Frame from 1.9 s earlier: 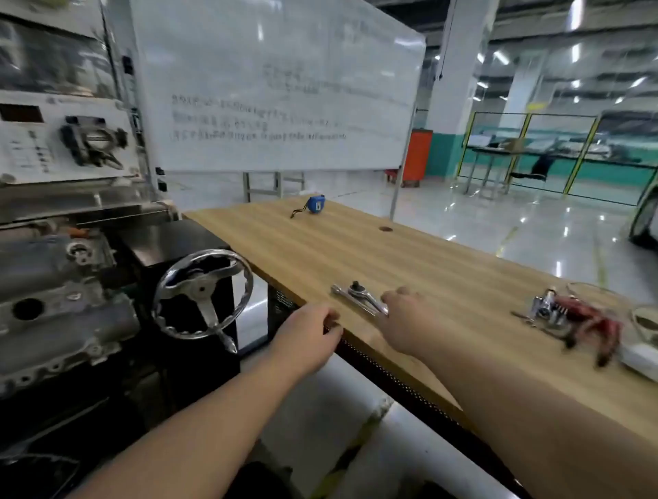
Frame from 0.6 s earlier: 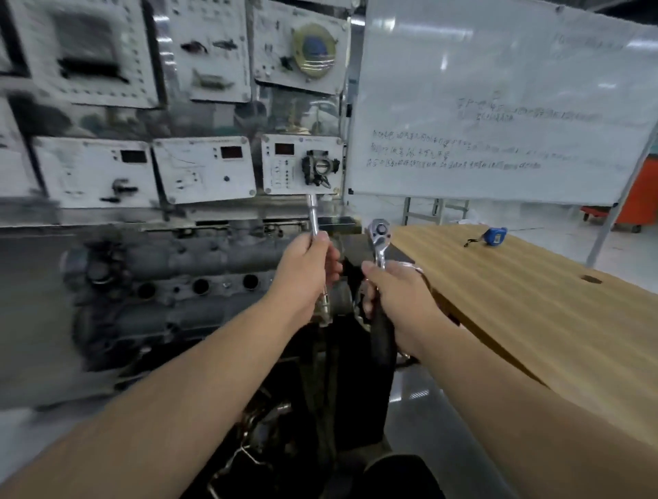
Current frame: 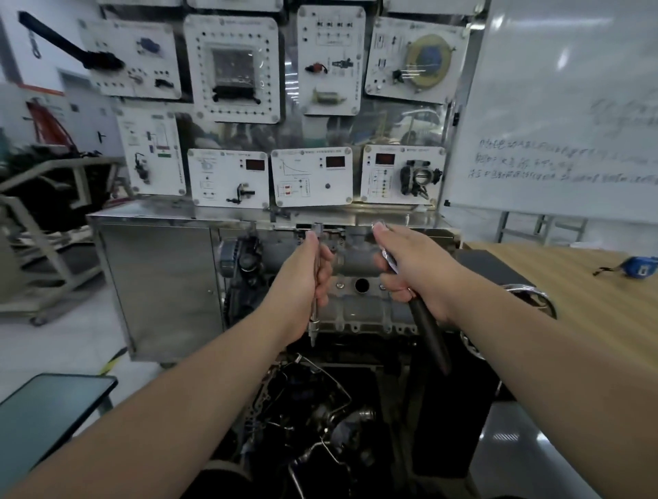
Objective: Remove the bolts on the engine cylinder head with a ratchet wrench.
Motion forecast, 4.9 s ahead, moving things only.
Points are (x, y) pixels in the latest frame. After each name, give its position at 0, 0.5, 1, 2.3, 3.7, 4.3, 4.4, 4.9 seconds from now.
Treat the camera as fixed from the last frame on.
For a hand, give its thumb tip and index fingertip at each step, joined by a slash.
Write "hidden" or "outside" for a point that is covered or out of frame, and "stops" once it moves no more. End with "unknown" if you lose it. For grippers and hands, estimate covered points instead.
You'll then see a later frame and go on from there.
ratchet wrench with black handle: (414, 300) (411, 286) (365, 280) (362, 246) (330, 198) (331, 215) (329, 217) (319, 217)
chrome socket extension bar: (315, 285) (324, 266) (306, 290) (284, 279) (287, 283) (290, 294) (289, 296) (286, 299)
left hand: (310, 230)/(331, 259) (327, 249)/(339, 279) (308, 264)/(305, 309) (286, 252)/(299, 280) (295, 295)/(309, 307) (298, 305)/(303, 317) (299, 306)/(309, 321) (300, 307)/(303, 320)
right hand: (372, 224)/(373, 244) (350, 229)/(339, 200) (316, 278)/(291, 248) (320, 217)/(296, 242) (304, 189)/(294, 208) (306, 206)/(293, 229) (304, 207)/(291, 231) (293, 208)/(283, 235)

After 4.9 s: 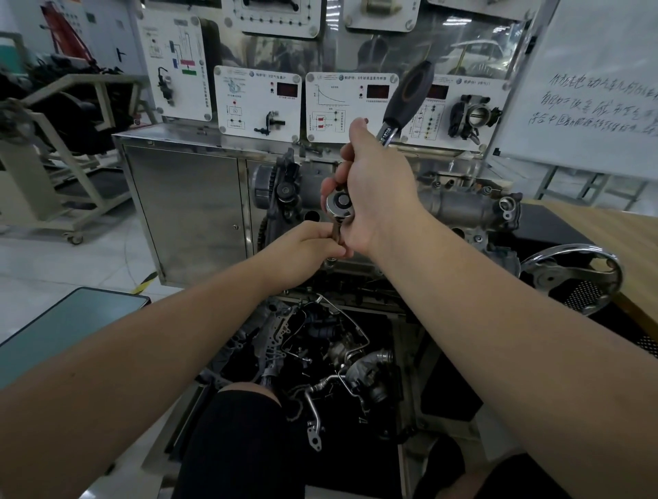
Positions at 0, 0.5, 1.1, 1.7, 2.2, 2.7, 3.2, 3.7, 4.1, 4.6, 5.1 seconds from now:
ratchet wrench with black handle: (386, 137) (398, 127) (400, 138) (397, 137) (389, 146) (397, 136) (396, 139) (396, 142) (391, 148) (403, 177) (359, 169)
chrome socket extension bar: (335, 234) (340, 221) (342, 228) (340, 230) (337, 239) (339, 231) (337, 240) (337, 240) (337, 245) (339, 259) (319, 261)
left hand: (345, 245)/(346, 259) (348, 233)/(355, 246) (346, 242)/(352, 251) (349, 243)/(351, 261) (344, 253)/(344, 275) (349, 247)/(347, 254) (333, 272)/(337, 262) (327, 263)/(326, 259) (329, 264)/(329, 263) (330, 267)/(326, 266) (350, 273)/(342, 258)
right hand: (354, 123)/(340, 156) (369, 115)/(355, 144) (373, 126)/(357, 153) (369, 126)/(353, 154) (358, 136)/(344, 166) (369, 123)/(352, 155) (367, 126)/(350, 159) (365, 128)/(348, 161) (360, 131)/(344, 166) (375, 158)/(355, 195) (327, 159)/(319, 199)

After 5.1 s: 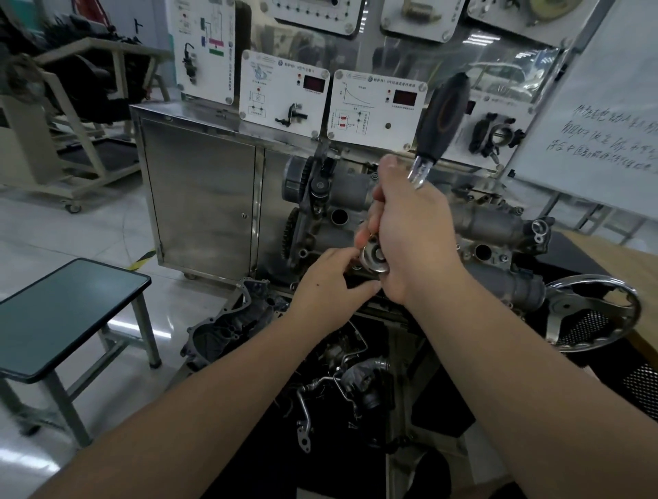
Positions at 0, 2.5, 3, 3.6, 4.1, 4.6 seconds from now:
ratchet wrench with black handle: (418, 173) (309, 194) (343, 180) (278, 305) (298, 319) hidden
right hand: (385, 158)/(371, 198) (325, 258)/(313, 235) (325, 241)/(314, 211) (317, 266)/(305, 273) (349, 269)/(359, 243) (382, 277)/(378, 267)

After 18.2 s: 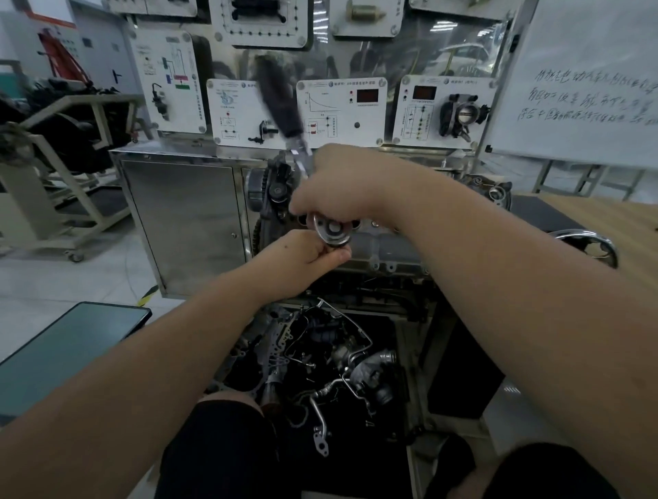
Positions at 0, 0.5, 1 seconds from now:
ratchet wrench with black handle: (299, 150) (279, 277) (401, 170)
right hand: (295, 200)/(308, 203) (262, 214)/(282, 185) (330, 161)/(307, 196)

